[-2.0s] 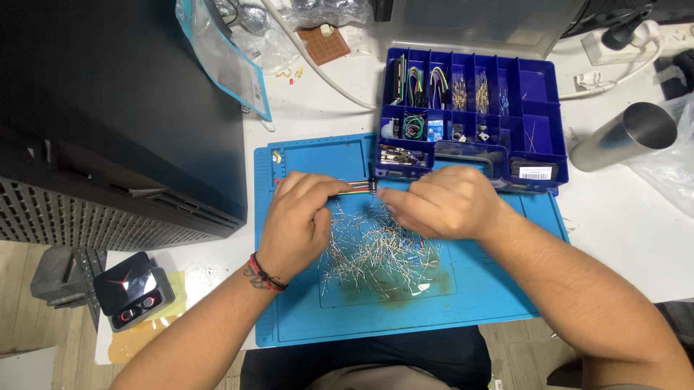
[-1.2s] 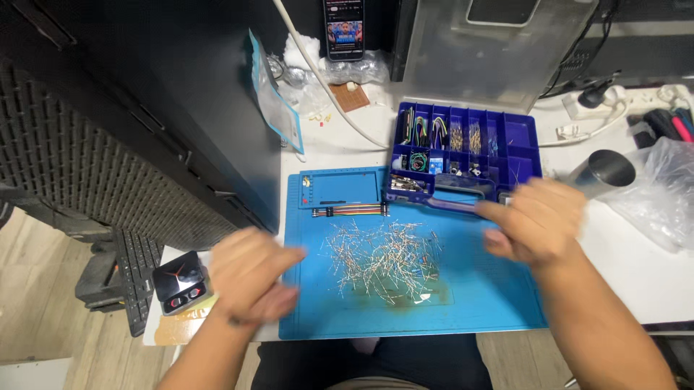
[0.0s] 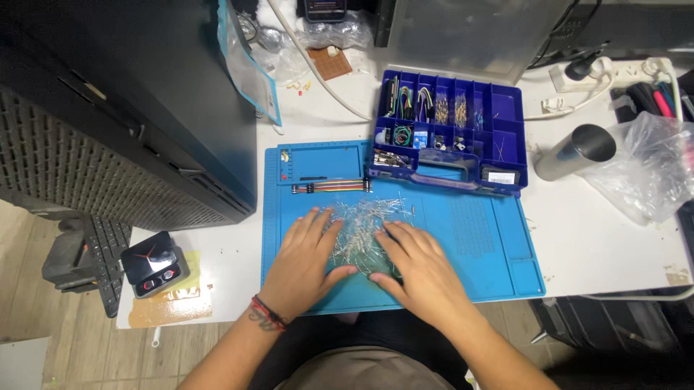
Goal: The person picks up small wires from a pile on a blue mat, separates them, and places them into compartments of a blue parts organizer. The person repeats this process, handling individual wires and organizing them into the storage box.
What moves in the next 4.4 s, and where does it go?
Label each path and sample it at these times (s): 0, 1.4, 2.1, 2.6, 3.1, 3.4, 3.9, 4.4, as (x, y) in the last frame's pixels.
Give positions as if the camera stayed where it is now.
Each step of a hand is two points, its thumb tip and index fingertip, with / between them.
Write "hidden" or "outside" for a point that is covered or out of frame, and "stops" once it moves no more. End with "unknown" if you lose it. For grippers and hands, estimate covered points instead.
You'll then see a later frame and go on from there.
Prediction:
left hand: (359, 270)/(342, 222) (354, 219)/(351, 213) (354, 213)/(350, 210) (354, 209)/(357, 202) (363, 210)/(366, 206) (363, 210)/(367, 208) (362, 209)/(367, 201) (365, 210)/(368, 209)
right hand: (369, 277)/(376, 232) (372, 213)/(373, 214) (375, 214)/(376, 215) (373, 228)/(375, 229) (374, 213)/(371, 208) (375, 210)/(374, 208) stops

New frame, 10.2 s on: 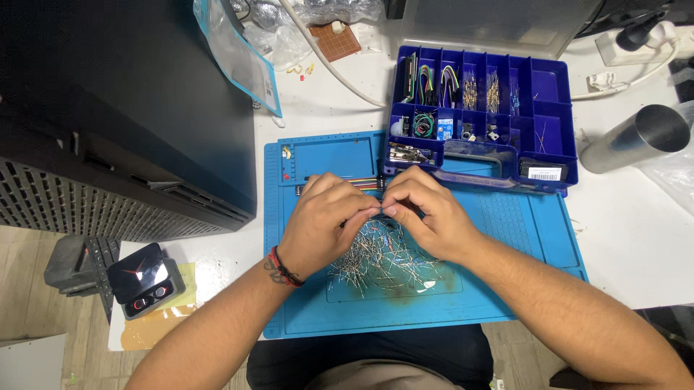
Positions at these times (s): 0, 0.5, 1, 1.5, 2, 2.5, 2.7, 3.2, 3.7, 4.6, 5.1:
blue resistor with thin leads: (382, 208) (383, 207) (383, 208) (381, 209) (381, 206) (490, 96) (523, 82) (515, 99) stops
left hand: (373, 208)/(378, 206) (375, 209)/(382, 205) (375, 213)/(382, 210) (373, 206)/(381, 201) (375, 208)/(383, 202) (365, 197)/(372, 190) (365, 197)/(370, 191) (365, 198)/(371, 190) (379, 228)/(390, 211) (370, 230)/(371, 225) (372, 224)/(364, 224)
right hand: (386, 203)/(383, 205) (387, 202)/(385, 204) (387, 204)/(383, 205) (377, 226)/(380, 176) (377, 224)/(377, 178) (473, 119)/(513, 64) (509, 107)/(548, 48) (526, 104)/(566, 41) (517, 111)/(542, 93) (396, 228)/(398, 219) (395, 220)/(399, 219)

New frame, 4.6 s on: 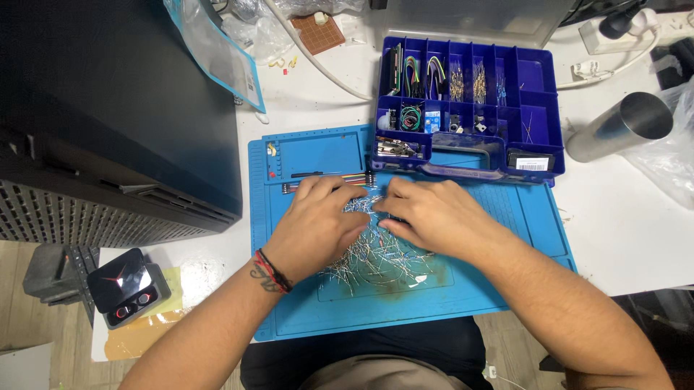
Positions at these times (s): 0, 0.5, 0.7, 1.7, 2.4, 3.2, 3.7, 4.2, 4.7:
small resistor with thin leads: hidden hidden (373, 211) (369, 203) (369, 201) (366, 204) (366, 204) (370, 196) (369, 205)
left hand: (360, 227)/(360, 222) (362, 221)/(353, 221) (366, 218)/(358, 217) (362, 207)/(367, 189) (363, 207)/(369, 191) (360, 210)/(359, 183) (360, 208)/(359, 189) (355, 202)/(363, 185) (361, 210)/(368, 205)
right hand: (386, 224)/(388, 215) (385, 216)/(388, 214) (386, 219)/(391, 215) (384, 210)/(389, 205) (380, 212)/(379, 195) (376, 205)/(376, 185) (377, 206)/(375, 178) (383, 198)/(383, 173) (379, 206)/(379, 191)

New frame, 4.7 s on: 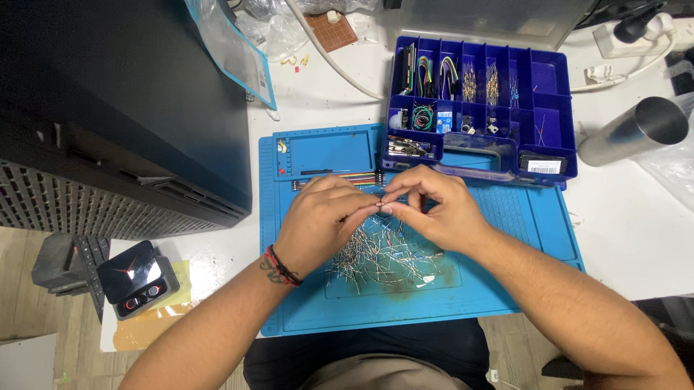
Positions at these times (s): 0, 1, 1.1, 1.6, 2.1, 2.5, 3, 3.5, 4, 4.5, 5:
small resistor with thin leads: (381, 204) (565, 74) (539, 83) (539, 83) (539, 83) (539, 83) (539, 83) (539, 83) (539, 83) hidden hidden
left hand: (371, 208)/(378, 204) (376, 207)/(377, 204) (376, 208)/(377, 205) (372, 202)/(378, 201) (373, 206)/(376, 203) (371, 205)/(377, 198) (371, 203)/(376, 197) (370, 204)/(375, 197) (284, 205)/(352, 141) (285, 205)/(359, 142) (289, 204)/(365, 144)
right hand: (389, 205)/(390, 190) (571, 83)/(567, 67) (567, 83)/(566, 60) (420, 173)/(416, 161) (385, 200)/(383, 200) (390, 200)/(390, 200) (393, 196)/(394, 197) (385, 199)/(382, 197) (386, 199)/(384, 198) (350, 245)/(350, 245) (345, 250)/(346, 246)

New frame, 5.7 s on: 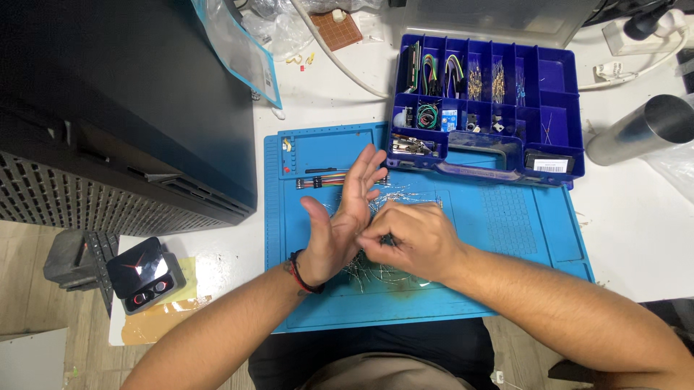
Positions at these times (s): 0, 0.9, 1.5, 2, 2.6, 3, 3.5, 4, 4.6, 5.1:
tan resistor with thin leads: hidden hidden hidden (559, 71) (559, 67) (548, 61) stops
pile of thin wires and resistors: (382, 241) (382, 241) (382, 241) (382, 241) (382, 241) (382, 241) (382, 241) (377, 239) (366, 239) (375, 236)
left hand: (299, 205)/(371, 145) (296, 205)/(369, 145) (278, 199)/(361, 145) (305, 181)/(359, 190) (304, 175)/(354, 188) (383, 215)/(383, 197) (378, 239)/(375, 228) (351, 206)/(361, 206) (322, 182)/(340, 163) (349, 288)/(374, 182)
right hand: (356, 237)/(367, 238) (358, 234)/(368, 243) (403, 179)/(406, 188) (568, 74)/(571, 74) (569, 64)/(576, 57) (481, 127)/(478, 117) (408, 230)/(404, 222) (390, 271)/(382, 227) (392, 281)/(360, 220) (410, 270)/(373, 202)

